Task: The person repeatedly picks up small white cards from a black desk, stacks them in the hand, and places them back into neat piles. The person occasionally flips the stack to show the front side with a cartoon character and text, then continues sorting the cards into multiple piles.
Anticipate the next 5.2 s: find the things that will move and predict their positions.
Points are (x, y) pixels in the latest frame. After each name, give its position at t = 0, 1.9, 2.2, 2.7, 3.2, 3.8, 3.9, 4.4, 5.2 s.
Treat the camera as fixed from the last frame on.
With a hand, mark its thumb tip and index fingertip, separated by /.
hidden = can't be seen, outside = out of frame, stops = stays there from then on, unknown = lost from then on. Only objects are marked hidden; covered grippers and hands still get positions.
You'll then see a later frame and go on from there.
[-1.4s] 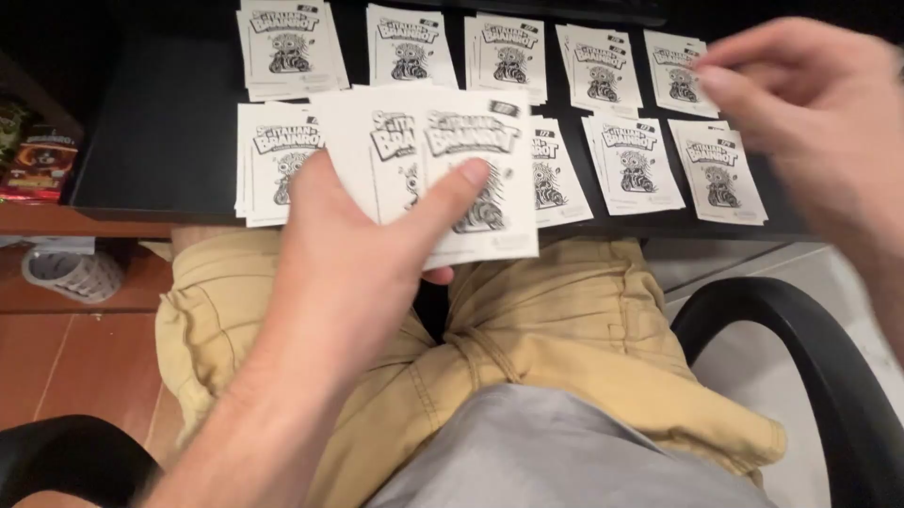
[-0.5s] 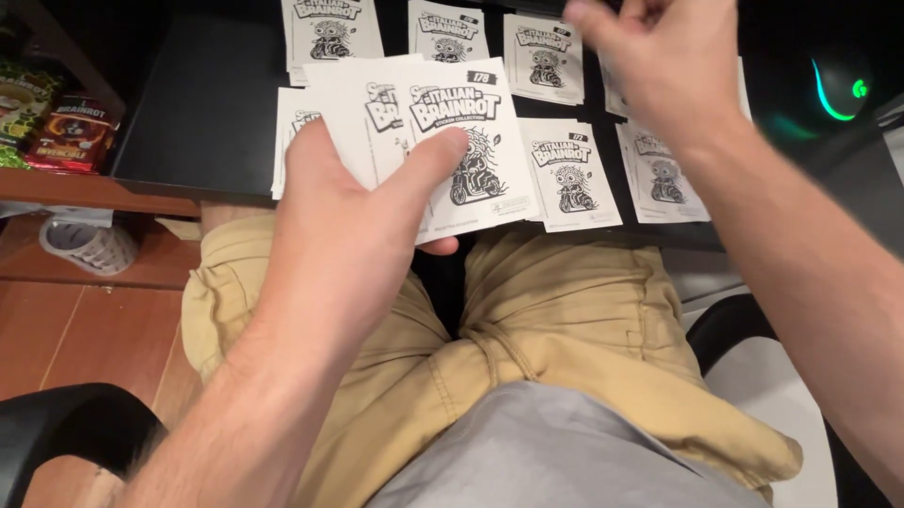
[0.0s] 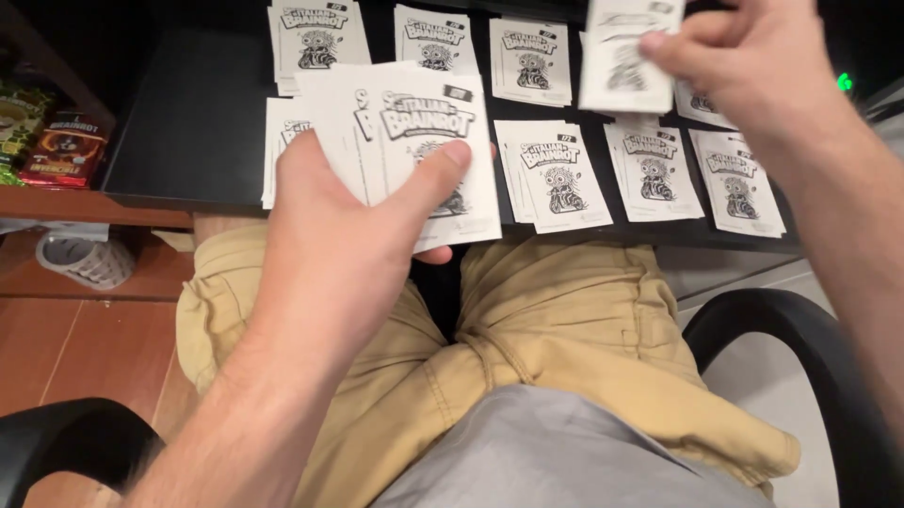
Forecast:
fanned stack of white cards: (407, 150) (393, 121) (325, 109) (363, 116) (442, 175) (402, 144) (334, 114) (259, 78) (461, 160)
left hand: (459, 144)/(429, 134) (444, 113)/(422, 93) (359, 78)/(365, 81) (401, 96)/(384, 80) (449, 151)/(464, 155) (457, 131)/(445, 116) (394, 111)/(392, 88) (295, 51)/(288, 32) (477, 140)/(445, 153)
right hand: (642, 46)/(661, 11) (598, 30)/(582, 43) (504, 55)/(517, 46) (464, 31)/(478, 76) (771, 110)/(766, 97) (535, 86)/(554, 83) (523, 37)/(536, 28) (372, 41)/(353, 38) (752, 144)/(757, 119)

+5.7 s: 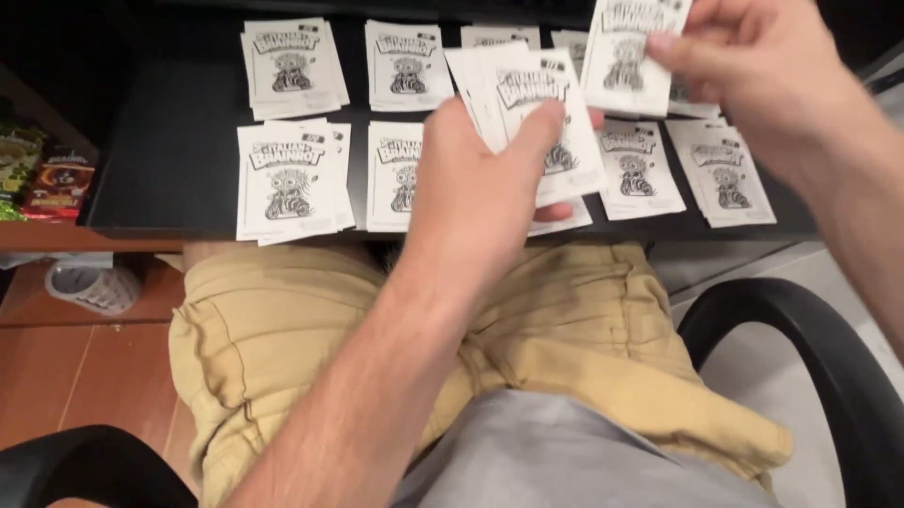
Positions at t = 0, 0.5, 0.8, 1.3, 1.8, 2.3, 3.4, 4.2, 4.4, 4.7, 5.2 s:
fanned stack of white cards: (534, 124) (514, 110) (419, 99) (448, 113) (290, 125) (241, 129) (237, 124) (341, 155) (344, 158) (370, 163) (342, 160)
left hand: (554, 106)/(548, 112) (551, 99)/(526, 88) (460, 87)/(446, 75) (469, 105)/(468, 94) (336, 113)/(340, 97) (303, 110)/(311, 90) (283, 101)/(256, 82) (366, 144)/(350, 129) (367, 147)/(368, 128) (407, 159)/(387, 119) (370, 148)/(380, 134)
right hand: (643, 51)/(660, 42) (586, 31)/(591, 44) (578, 74)/(584, 54) (520, 83)/(531, 98) (428, 37)/(458, 48) (404, 44)/(424, 41) (413, 126)/(408, 74) (605, 46)/(638, 3) (614, 33)/(627, 23) (473, 99)/(494, 116) (519, 32)/(547, 49)

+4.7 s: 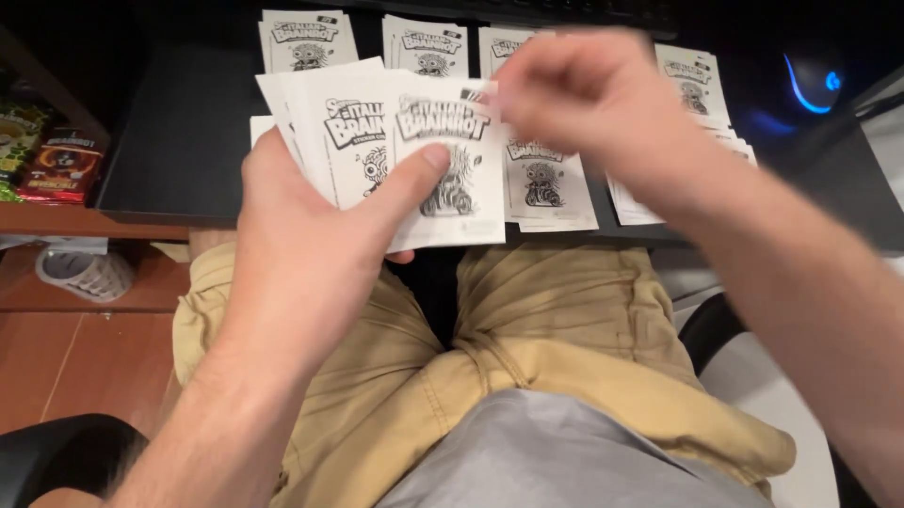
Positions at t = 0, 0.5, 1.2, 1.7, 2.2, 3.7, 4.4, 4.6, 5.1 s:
fanned stack of white cards: (395, 155) (367, 151) (371, 145) (382, 147) (428, 176) (497, 204) (489, 211) (489, 201) (413, 169)
left hand: (435, 153)/(413, 112) (397, 140)/(405, 127) (407, 134)/(395, 110) (413, 141)/(393, 113) (454, 166)/(381, 160) (522, 191)/(498, 186) (496, 213)/(488, 229) (507, 195)/(480, 196) (440, 165)/(407, 156)
right hand: (498, 96)/(517, 115) (538, 32)/(565, 51) (512, 79)/(516, 36) (514, 34)/(509, 35) (747, 119)/(749, 81) (587, 184)/(598, 183) (700, 83)/(727, 39) (714, 43)/(738, 32) (569, 105)/(557, 96)

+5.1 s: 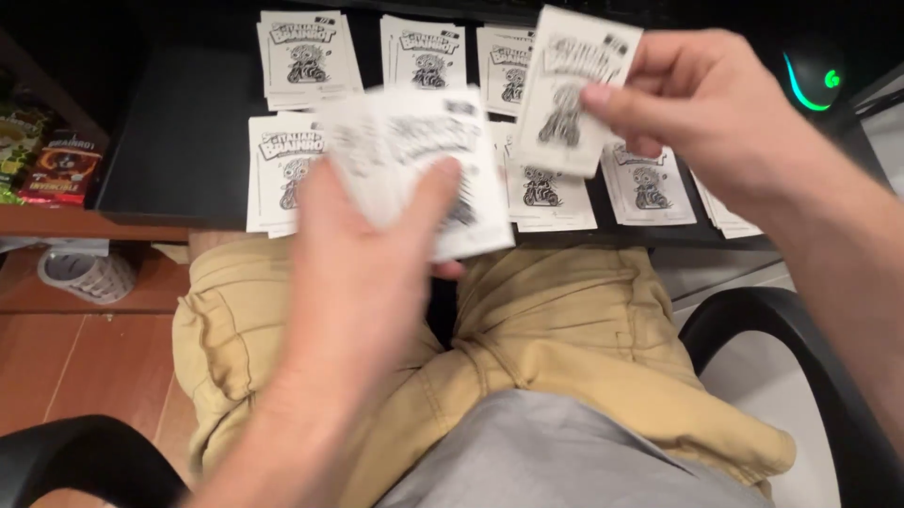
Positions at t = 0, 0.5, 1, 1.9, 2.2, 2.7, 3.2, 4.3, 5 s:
fanned stack of white cards: (421, 169) (270, 123) (341, 129) (467, 207) (471, 202) (487, 199) (442, 124) hidden hidden
pile of white cards: (282, 172) (282, 172) (282, 172) (282, 172) (282, 172) (282, 172) hidden (290, 190) (265, 237)
left hand: (449, 166)/(415, 157) (292, 112)/(293, 84) (363, 121)/(330, 96) (484, 208)/(484, 180) (488, 189)/(462, 141) (515, 203)/(434, 110) (406, 123)/(355, 55) (235, 209)/(288, 267) (286, 219)/(356, 203)
right hand: (578, 105)/(565, 96) (343, 25)/(372, 26) (388, 71)/(444, 95) (573, 179)/(560, 175) (729, 63)/(741, 28) (699, 22)/(709, 39) (515, 100)/(523, 116) (309, 263)/(326, 182) (283, 302)/(289, 229)

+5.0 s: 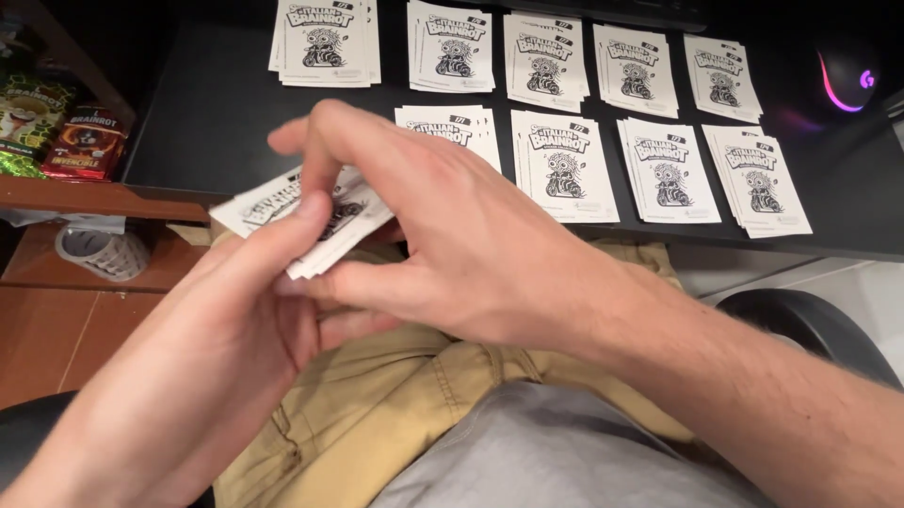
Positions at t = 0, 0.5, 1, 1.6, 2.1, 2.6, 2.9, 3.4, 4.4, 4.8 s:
pile of white cards: (311, 214) (374, 210) (398, 307) (412, 288) (448, 304) (440, 288) (416, 265) (441, 241) (479, 304) (472, 291)
pile of white cards: (449, 144) (449, 144) (449, 144) (444, 252) hidden hidden hidden hidden hidden hidden
pile of white cards: (562, 167) (562, 167) (562, 167) (562, 167) (562, 167) (538, 195) (511, 249) (534, 229) hidden hidden
pile of white cards: (668, 171) (668, 171) (668, 171) (668, 171) (668, 171) (668, 171) (668, 171) (668, 171) (668, 158) (657, 138)
left hand: (321, 199)/(389, 187) (346, 152)/(335, 247) (439, 258)/(469, 253) (460, 252)/(479, 234) (488, 269)/(502, 268) (476, 242)/(490, 238) (480, 249)/(487, 240) (516, 216)/(568, 190) (528, 258)/(540, 263) (510, 215)/(537, 240)
right hand: (318, 283)/(327, 210) (325, 387)/(340, 176) (377, 442)/(310, 169) (434, 332)/(410, 155) (493, 294)/(478, 150) (523, 272)/(541, 163) (506, 362)/(515, 257) (488, 341)/(510, 214) (688, 205)/(641, 175) (679, 170)/(611, 111)

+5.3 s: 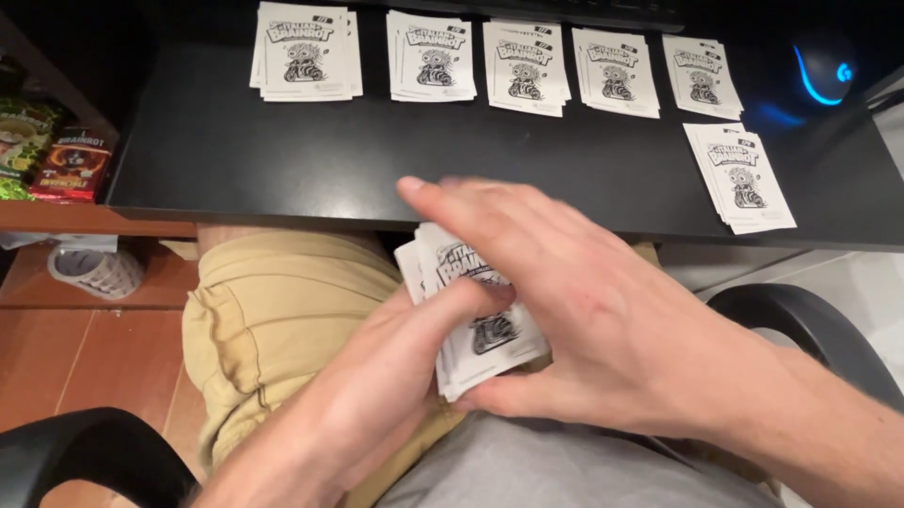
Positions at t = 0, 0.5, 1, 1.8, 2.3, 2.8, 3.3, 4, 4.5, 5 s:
pile of white cards: (469, 313) (446, 300) (445, 298) (431, 312) (316, 338) (240, 309) (260, 301) (261, 285) (343, 276) (348, 316)
pile of white cards: (740, 176) (740, 176) (673, 196) (430, 306) hidden hidden hidden hidden hidden hidden
pile of white cards: (307, 52) (307, 52) (307, 52) (307, 52) (301, 61) (305, 211) (316, 211) (333, 221) hidden hidden
pile of white cards: (431, 56) (431, 56) (431, 56) (431, 56) (431, 56) (431, 56) (431, 56) (431, 56) (431, 56) (418, 72)
left hand: (509, 288)/(524, 274) (492, 268)/(509, 255) (473, 222)/(515, 244) (480, 285)/(521, 284) (379, 286)/(412, 277) (340, 237)/(355, 216) (246, 211)/(327, 179) (269, 171)/(381, 124) (382, 226)/(416, 206) (388, 242)/(419, 220)
right hand: (472, 401)/(415, 187) (709, 220)/(734, 142) (666, 227)/(619, 166) (360, 305)/(310, 132) (318, 99)/(316, 46) (328, 251)/(339, 171) (342, 311)/(350, 221) (335, 345)/(294, 34) unknown

